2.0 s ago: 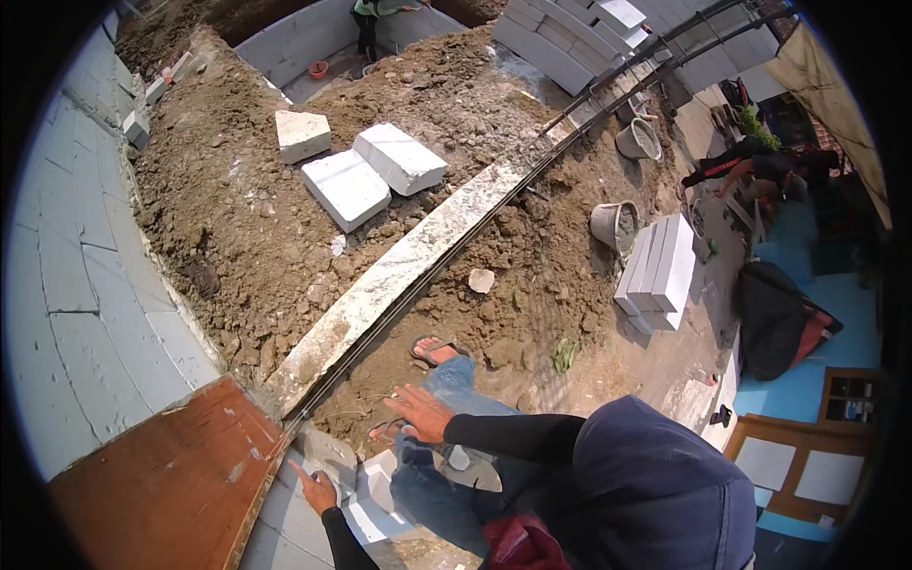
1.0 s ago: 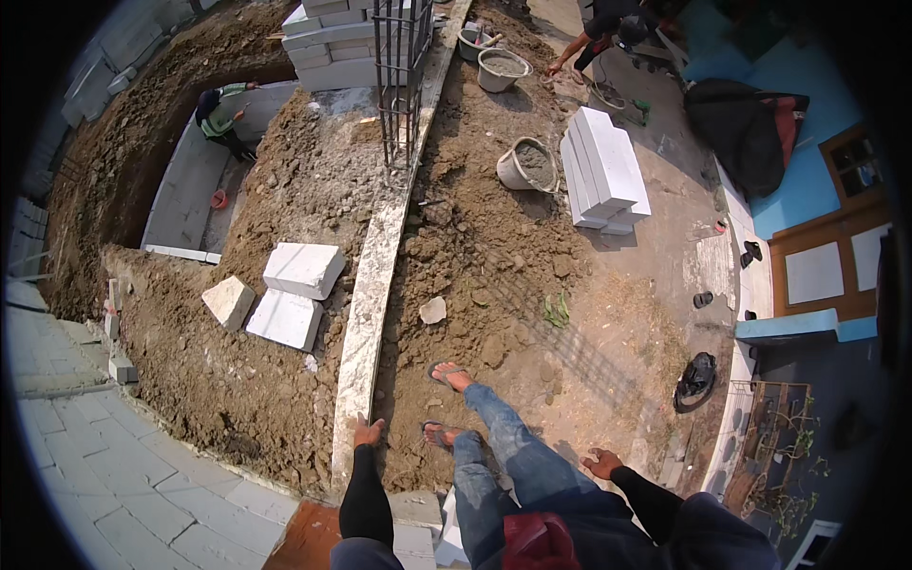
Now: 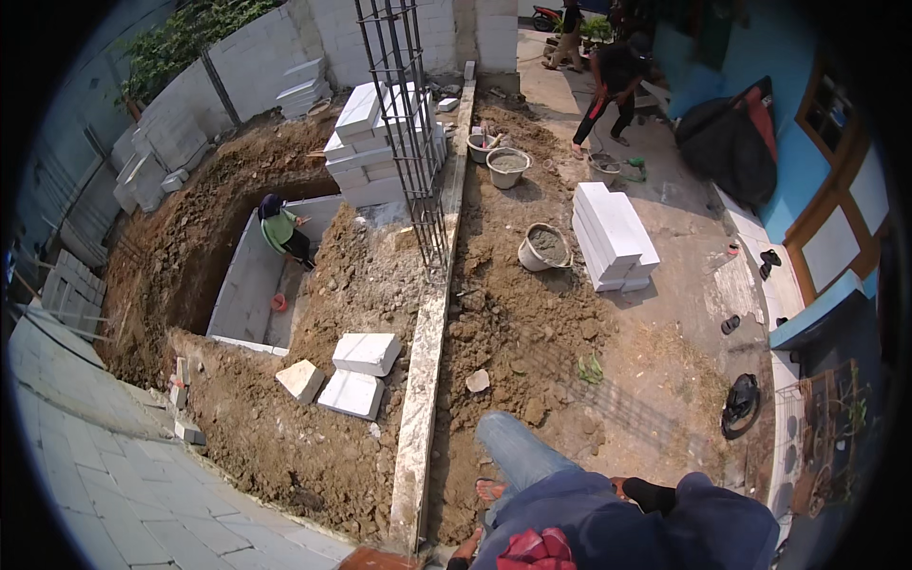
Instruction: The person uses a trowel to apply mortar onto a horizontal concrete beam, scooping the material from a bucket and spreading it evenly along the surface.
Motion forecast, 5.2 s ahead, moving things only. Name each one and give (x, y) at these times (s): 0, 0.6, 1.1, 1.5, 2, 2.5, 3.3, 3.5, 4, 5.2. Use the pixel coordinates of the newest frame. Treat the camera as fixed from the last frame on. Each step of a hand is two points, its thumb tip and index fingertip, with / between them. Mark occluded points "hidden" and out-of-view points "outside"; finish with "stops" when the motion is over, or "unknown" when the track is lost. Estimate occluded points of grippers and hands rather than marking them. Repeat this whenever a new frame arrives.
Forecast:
left hand: (479, 525)/(477, 524) (475, 461)/(465, 472) (491, 333)/(474, 348) (473, 283)/(461, 302) (470, 149)/(455, 156) (402, 135)/(383, 132) (390, 127)/(371, 127) (391, 121)/(376, 120) (398, 115)/(386, 110) (394, 114)/(382, 112)
right hand: (595, 493)/(595, 490) (599, 430)/(586, 454) (606, 308)/(604, 326) (609, 334)/(609, 350) (602, 293)/(603, 305) (591, 172)/(595, 185) (550, 142)/(554, 148) (513, 138)/(515, 144) (485, 144)/(489, 150) (485, 143)/(483, 144)

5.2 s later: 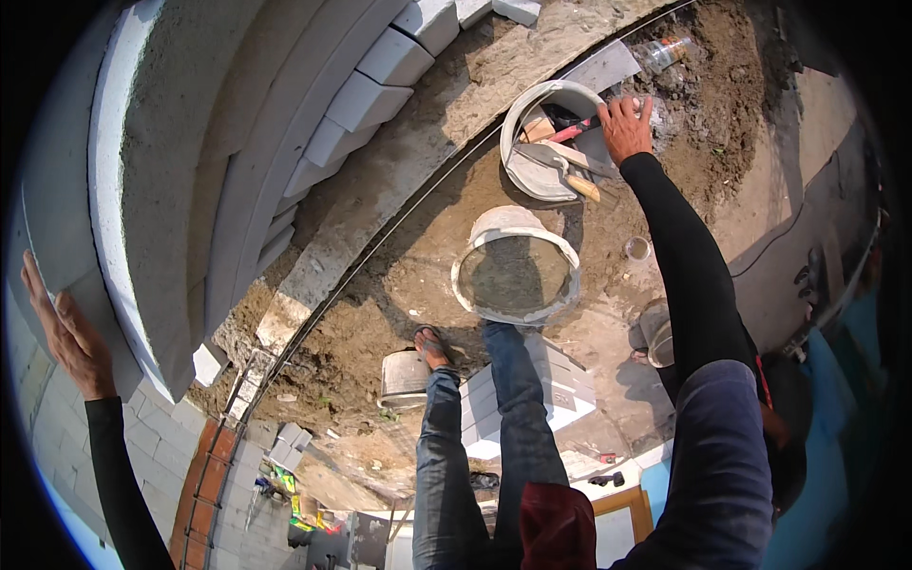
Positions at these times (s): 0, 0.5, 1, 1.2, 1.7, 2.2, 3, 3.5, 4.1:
red-handled hammer: (570, 133) (571, 157) (598, 222) (595, 335) (507, 413) (524, 445) (140, 352) stops
orange and black tape measure: hidden hidden hidden hidden hidden hidden hidden (370, 349) (466, 537)
left hand: (65, 302)/(37, 259) (69, 299)/(45, 260) (70, 296)/(39, 257) (83, 271)/(46, 233) (115, 231)/(97, 199) (78, 270)/(74, 266) (442, 481)/(415, 453) (455, 478)/(440, 457) (472, 525)/(481, 510)
right hand: (609, 117)/(606, 108) (613, 173)/(615, 173) (626, 282)/(637, 273) (579, 386)/(587, 394) (525, 455)/(535, 449) (552, 477)/(570, 460) unknown

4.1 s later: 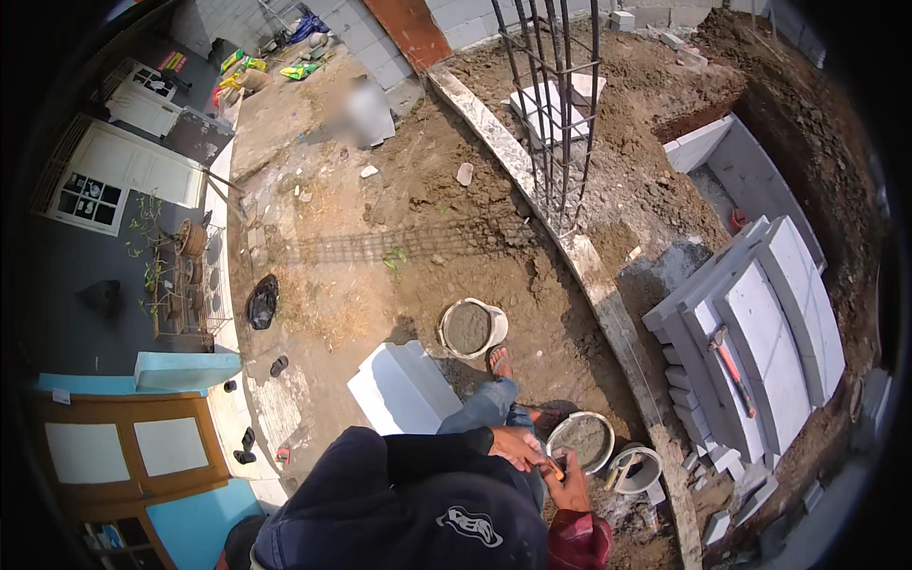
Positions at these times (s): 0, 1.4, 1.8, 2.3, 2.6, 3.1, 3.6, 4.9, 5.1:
orange and black tape measure: (557, 465) (673, 205) (654, 226) (643, 238) (636, 239) (638, 239) (688, 262) (783, 347) (780, 333)
left hand: (540, 459)/(538, 460) (453, 499)/(454, 500) (459, 492)/(463, 493) (457, 494)/(463, 495) (460, 496)/(467, 496) (453, 486)/(461, 489) (441, 485)/(443, 485) (444, 415)/(439, 408) (461, 405)/(452, 399)
right hand: (545, 468)/(560, 456) (689, 216)/(696, 208) (667, 231)/(676, 223) (659, 243)/(667, 233) (654, 244)/(661, 235) (654, 242)/(661, 233) (704, 279)/(714, 267) (764, 350)/(777, 352) (767, 340)/(784, 337)

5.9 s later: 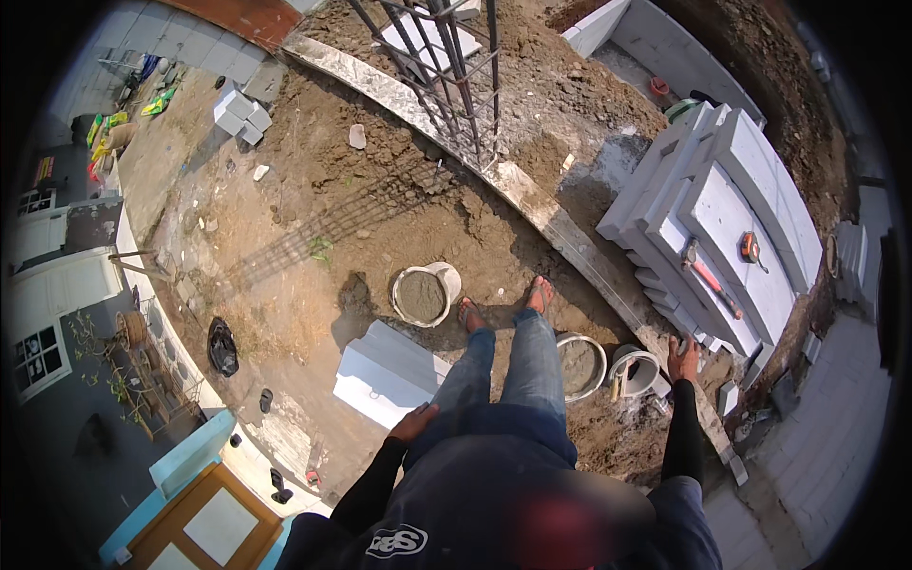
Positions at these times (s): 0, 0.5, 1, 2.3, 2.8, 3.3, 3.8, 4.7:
wooden-handled trowel: (617, 383) (617, 383) (617, 383) (617, 383) (609, 389) (592, 406) (438, 258) (468, 175)
left hand: (439, 406)/(428, 404) (445, 403)/(435, 396) (431, 398)/(427, 391) (398, 401)/(381, 357) (416, 424)/(398, 377) (407, 391)/(374, 341) (345, 315)/(323, 286) (337, 305)/(321, 284)
right hand: (671, 339)/(684, 334) (574, 381)/(585, 374) (594, 396)/(603, 392) (577, 416)/(579, 424) (603, 399)/(611, 406) (562, 420)/(558, 423) (420, 278)/(427, 284) (462, 179)/(462, 187)

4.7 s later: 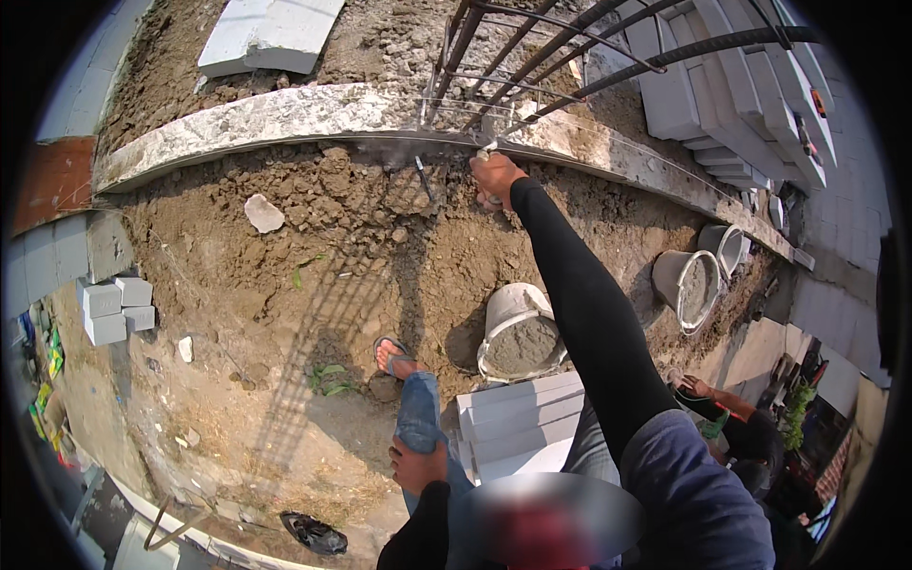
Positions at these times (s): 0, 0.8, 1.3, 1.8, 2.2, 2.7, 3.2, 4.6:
wooden-handled trowel: (489, 148) (531, 149) (490, 195) (479, 183) (459, 156) (425, 150) (511, 184) (495, 242)
right hand: (483, 160)/(484, 172) (535, 170)/(533, 173) (486, 229)/(494, 214) (477, 215)/(487, 206) (442, 169)/(443, 173) (426, 145)/(420, 152) (504, 223)/(515, 205) (492, 269)/(494, 268)

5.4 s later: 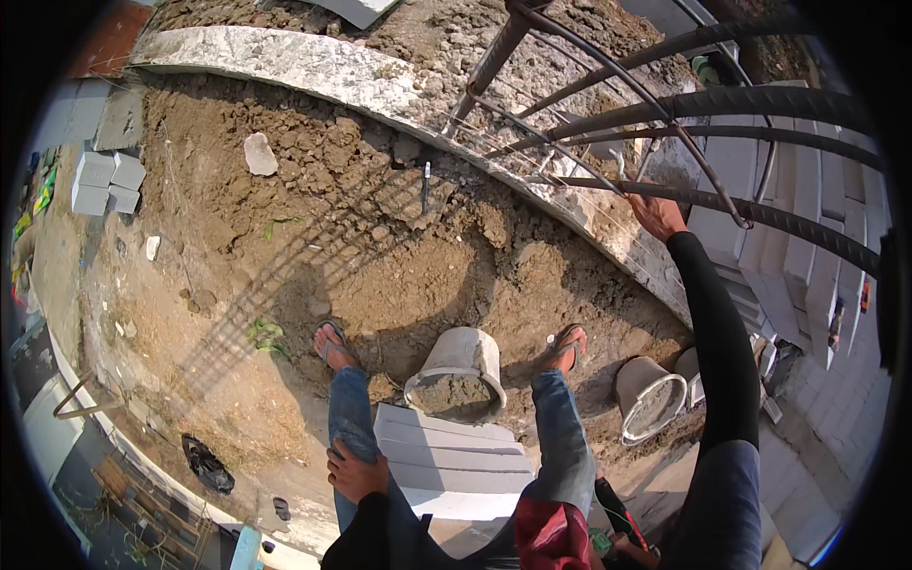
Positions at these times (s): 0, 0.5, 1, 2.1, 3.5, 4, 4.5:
wooden-handled trowel: (618, 171) (590, 170) (585, 170) (583, 172) (560, 223) (565, 213) (502, 294)
left hand: (377, 459)/(333, 441) (393, 462)/(348, 447) (390, 468)/(347, 451) (391, 468)/(348, 450) (350, 455)/(312, 436) stops
right hand: (624, 194)/(630, 176) (587, 143)/(585, 128) (605, 159)/(604, 149) (610, 151)/(614, 142) (567, 231)/(546, 237) (581, 219)/(564, 230) (476, 324)/(493, 317)

